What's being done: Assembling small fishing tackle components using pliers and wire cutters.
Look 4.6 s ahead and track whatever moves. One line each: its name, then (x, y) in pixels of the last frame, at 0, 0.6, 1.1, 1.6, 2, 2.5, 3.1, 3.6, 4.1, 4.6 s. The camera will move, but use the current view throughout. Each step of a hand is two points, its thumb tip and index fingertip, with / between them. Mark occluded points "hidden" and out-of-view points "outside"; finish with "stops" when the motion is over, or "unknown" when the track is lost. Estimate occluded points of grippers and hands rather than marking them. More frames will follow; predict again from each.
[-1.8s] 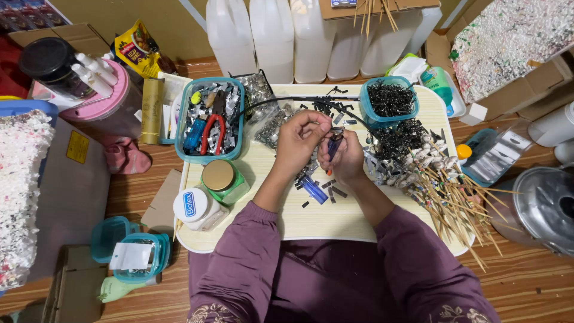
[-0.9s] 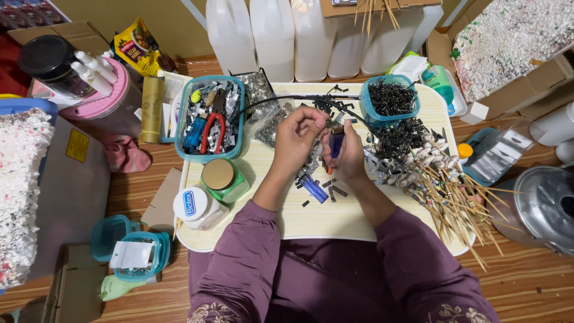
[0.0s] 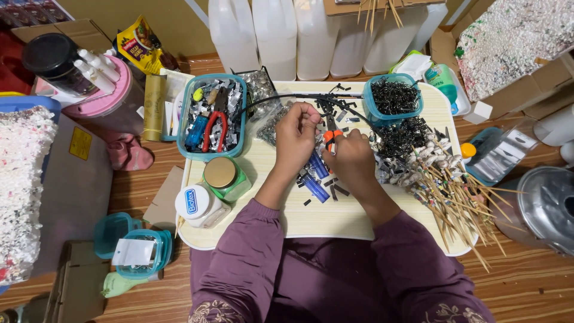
orange and black pliers: (333, 134) (335, 133) (351, 125) (343, 143) (331, 146) stops
left hand: (316, 114)/(317, 117) (317, 114)/(318, 117) (315, 110)/(315, 114) (306, 107)/(308, 108) (303, 106)/(308, 109) (307, 107)/(311, 111) (315, 110)/(318, 115) stops
right hand: (323, 147)/(339, 153) (333, 144)/(346, 154) (367, 136)/(361, 145) (334, 155)/(342, 169) (326, 156)/(323, 164) (329, 155)/(323, 159) (332, 154)/(333, 169) (331, 154)/(328, 166) stops

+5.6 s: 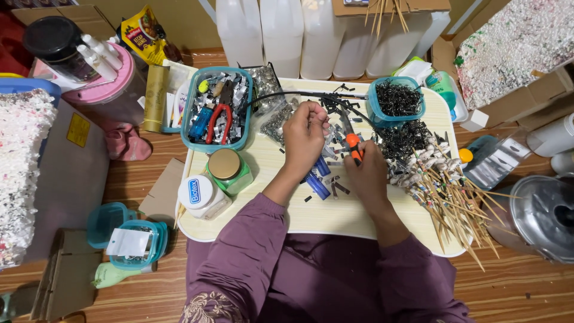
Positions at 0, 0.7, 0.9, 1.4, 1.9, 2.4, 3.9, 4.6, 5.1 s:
orange and black pliers: (352, 139) (354, 144) (353, 158) stops
small swivel with black sleeve: (326, 114) (344, 125) (336, 127) hidden hidden hidden hidden hidden hidden
left hand: (321, 110)/(323, 114) (346, 128)/(345, 129) (339, 131)/(336, 132) (336, 125)/(332, 125) (316, 138)/(314, 137) (290, 164)/(292, 158) (307, 150)/(311, 139) (307, 142)/(311, 136) (306, 145)/(306, 142)
right hand: (348, 158)/(357, 154) (343, 154)/(353, 145) (353, 143)/(360, 132) (359, 139)/(360, 126) (347, 134)/(343, 128) (310, 157)/(307, 152) (325, 148)/(321, 144) (331, 149)/(329, 147) (330, 144)/(327, 140)

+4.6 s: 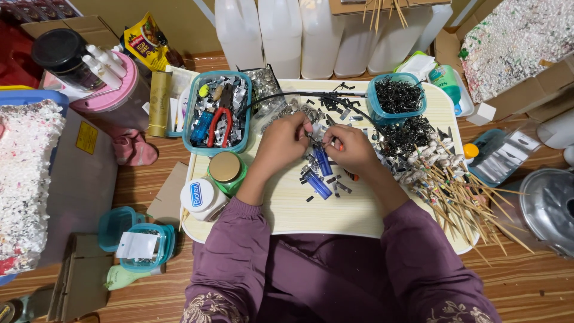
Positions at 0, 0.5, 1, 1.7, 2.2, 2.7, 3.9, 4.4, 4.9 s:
small metal swivel clip: (324, 144) (325, 141) (328, 130) (327, 127) (328, 128) (329, 128) (331, 126) stops
left hand: (303, 140)/(307, 134) (303, 143)/(304, 140) (321, 139)/(323, 131) (325, 137)/(328, 121) (324, 132)/(326, 126) (326, 136)/(326, 130) (322, 128)/(324, 122) (316, 119)/(318, 117) (316, 131)/(319, 128)
right hand: (329, 146)/(327, 144) (328, 142)/(325, 137) (334, 129)/(333, 126) (330, 132)/(331, 126) (330, 132)/(330, 126) (332, 133)/(331, 127) (337, 130)/(335, 124) (335, 130)/(334, 124) (338, 124)/(335, 118)

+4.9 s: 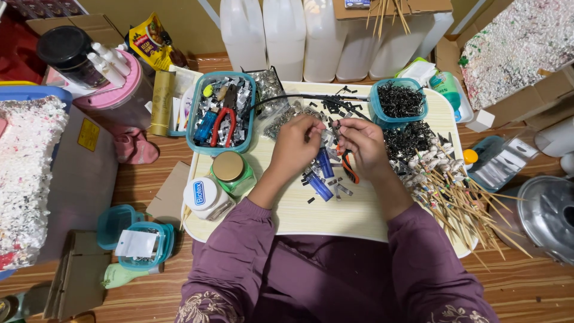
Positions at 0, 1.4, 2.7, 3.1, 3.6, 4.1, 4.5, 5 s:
orange and black pliers: (343, 152) (343, 152) (343, 152) (345, 146) (345, 145) (358, 151) stops
small metal swivel clip: (338, 129) (335, 129) (336, 131) (332, 128) (330, 128) (341, 134) (361, 126) (365, 138)
left hand: (320, 134)/(323, 131) (333, 137)/(334, 123) (332, 131)/(330, 128) (326, 128)/(328, 127) (326, 125)/(327, 124) (340, 135)/(342, 132) (354, 130)/(358, 127) (362, 137)/(364, 134)
right hand: (341, 128)/(338, 122) (341, 129)/(338, 127) (346, 137)/(347, 135) (335, 155)/(349, 134) (340, 153)/(347, 135) (374, 129)/(370, 123) (378, 142)/(372, 141) (378, 150)/(372, 148)

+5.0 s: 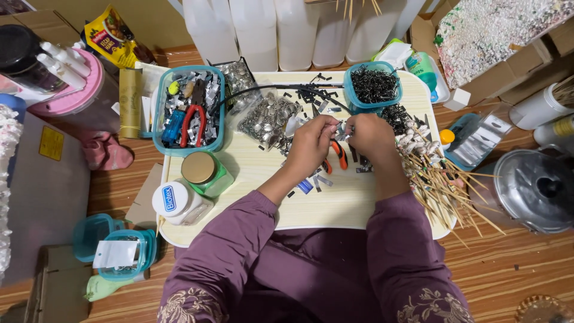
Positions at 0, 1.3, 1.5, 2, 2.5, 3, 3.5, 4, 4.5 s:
small metal swivel clip: (340, 127) (337, 118) (337, 117) (335, 117) (335, 117) (332, 118) (338, 124) (345, 130) (346, 128)
right hand: (355, 137)/(349, 136) (346, 120)/(341, 112) (347, 118)/(342, 110) (338, 124)/(340, 104) (344, 112)/(344, 103) (339, 118)/(338, 111) (348, 115)/(348, 112) (360, 130)/(357, 128) (354, 135)/(355, 137)

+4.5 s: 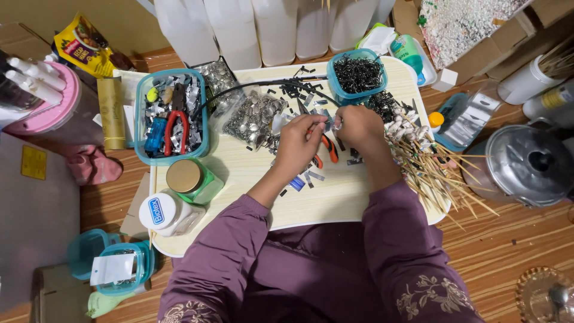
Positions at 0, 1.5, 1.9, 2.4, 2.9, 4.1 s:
left hand: (324, 126)/(327, 120) (318, 123)/(321, 117) (320, 123)/(318, 119) (311, 115)/(315, 113) (313, 115)/(315, 113) (317, 117)/(319, 114)
right hand: (339, 127)/(340, 129) (337, 121)/(334, 119) (328, 119)/(327, 114) (330, 124)/(329, 120) (328, 125)/(330, 123) (329, 122)/(334, 115)

